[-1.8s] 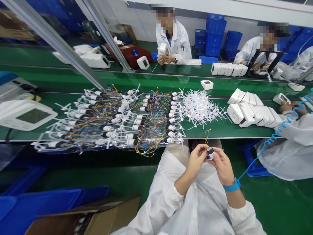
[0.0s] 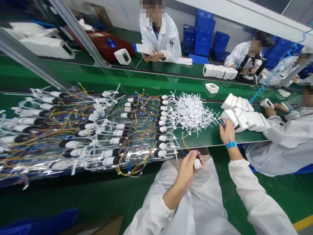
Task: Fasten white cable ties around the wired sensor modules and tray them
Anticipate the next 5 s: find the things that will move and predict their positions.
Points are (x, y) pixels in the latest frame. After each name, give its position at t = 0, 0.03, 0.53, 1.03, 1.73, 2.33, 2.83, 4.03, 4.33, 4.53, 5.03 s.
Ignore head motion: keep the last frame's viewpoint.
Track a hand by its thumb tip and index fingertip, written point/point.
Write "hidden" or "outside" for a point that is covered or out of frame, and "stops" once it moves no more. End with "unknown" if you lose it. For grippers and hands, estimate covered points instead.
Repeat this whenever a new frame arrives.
black and white wired module with blue valve: (197, 163) (197, 164) (194, 165) (196, 157) (202, 153) (204, 158) (204, 156) (208, 161) stops
white cross-shaped tie: hidden hidden (219, 118) (230, 116) (221, 144) (222, 155) (221, 156) (230, 154) (228, 159) (226, 161) (225, 162)
left hand: (198, 151)/(199, 154) (198, 151)/(199, 155) (193, 151)/(196, 155) (194, 144)/(197, 147) (200, 150)/(200, 150) (202, 155)/(201, 157) (203, 153)/(202, 156) (206, 158)/(205, 158) (205, 159)/(204, 159) (204, 160)/(204, 160) (206, 160)/(206, 161)
right hand: (222, 126)/(222, 119) (221, 124)/(223, 117) (220, 118)/(219, 116) (227, 116)/(228, 118) (218, 147)/(218, 144) (212, 156)/(215, 155) (210, 157)/(210, 157) (216, 156)/(216, 158) (213, 162)/(214, 161) (212, 162)/(213, 163) (210, 163)/(212, 165)

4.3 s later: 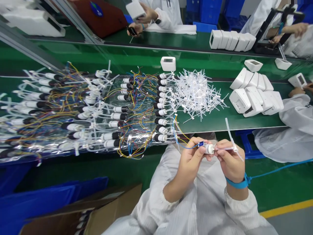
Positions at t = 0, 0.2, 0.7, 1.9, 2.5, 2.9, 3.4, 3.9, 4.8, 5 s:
black and white wired module with blue valve: (207, 148) (207, 151) (206, 150) (200, 150) (200, 152) (200, 148) (198, 149) (198, 145) (201, 149) (202, 150)
white cross-shaped tie: (234, 148) (232, 150) (231, 151) (224, 150) (222, 158) (221, 148) (220, 150) (214, 148) (212, 146) (209, 158)
left hand: (205, 147)/(205, 146) (204, 149)/(206, 148) (206, 149)/(207, 149) (201, 153)/(205, 149) (202, 156)/(206, 152) (202, 148)/(204, 146) (201, 151)/(204, 147) (201, 146)/(203, 145) (204, 150)/(206, 146) (203, 151)/(205, 147)
right hand: (215, 150)/(217, 150) (214, 151)/(215, 152) (212, 151)/(215, 154) (210, 154)/(208, 154) (209, 155)/(207, 158) (209, 150)/(207, 151) (207, 153)/(205, 153) (204, 149)/(203, 150) (215, 147)/(213, 141) (210, 149)/(206, 149)

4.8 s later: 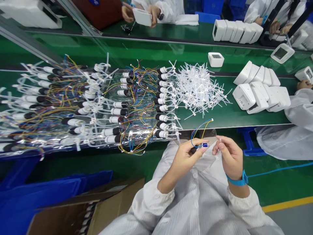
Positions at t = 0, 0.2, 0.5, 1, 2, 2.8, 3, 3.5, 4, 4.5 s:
black and white wired module with blue valve: (203, 146) (205, 147) (202, 146) (201, 149) (203, 151) (205, 154) (205, 153) (202, 153) (201, 151) (199, 140)
white cross-shaped tie: (215, 143) (212, 156) (207, 159) (205, 158) hidden hidden hidden hidden hidden (211, 129)
left hand: (207, 147)/(209, 143) (206, 148)/(207, 143) (204, 146)/(204, 145) (204, 147)/(205, 147) (206, 152)/(209, 152) (208, 157)/(210, 152) (208, 156)/(210, 153) (204, 156)/(205, 152) (203, 150)/(203, 148) (197, 140)/(197, 135)
right hand: (219, 144)/(216, 138) (213, 146)/(208, 146) (211, 148)/(206, 148) (208, 149)/(205, 150) (210, 152)/(205, 152) (212, 155)/(209, 155) (212, 155)/(209, 156) (209, 154)/(207, 155) (209, 151)/(205, 149) (204, 148)/(201, 135)

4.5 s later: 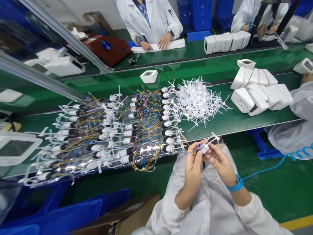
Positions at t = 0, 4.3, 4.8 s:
black and white wired module with blue valve: (204, 149) (156, 126) (135, 112)
white cross-shaped tie: (213, 137) (149, 124) (119, 107)
right hand: (209, 157)/(206, 143) (140, 133)/(155, 125) (130, 112)/(124, 108)

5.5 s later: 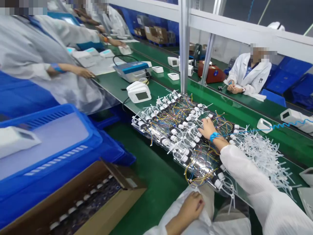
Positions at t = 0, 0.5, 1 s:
left hand: (203, 204)/(203, 206) (211, 193)/(213, 192) (211, 193)/(211, 192)

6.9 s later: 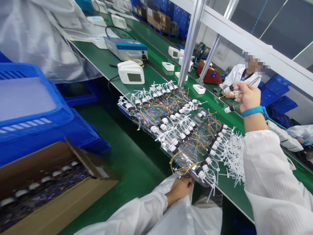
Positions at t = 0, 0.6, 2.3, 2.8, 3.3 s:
black and white wired module: (229, 109) outside hidden outside (222, 217)
black and white wired module: (228, 89) outside (272, 203) stops
left hand: (190, 184)/(192, 185) (189, 188)/(189, 193) outside outside (236, 231)/(228, 227)
right hand: (237, 79)/(240, 86) outside unknown

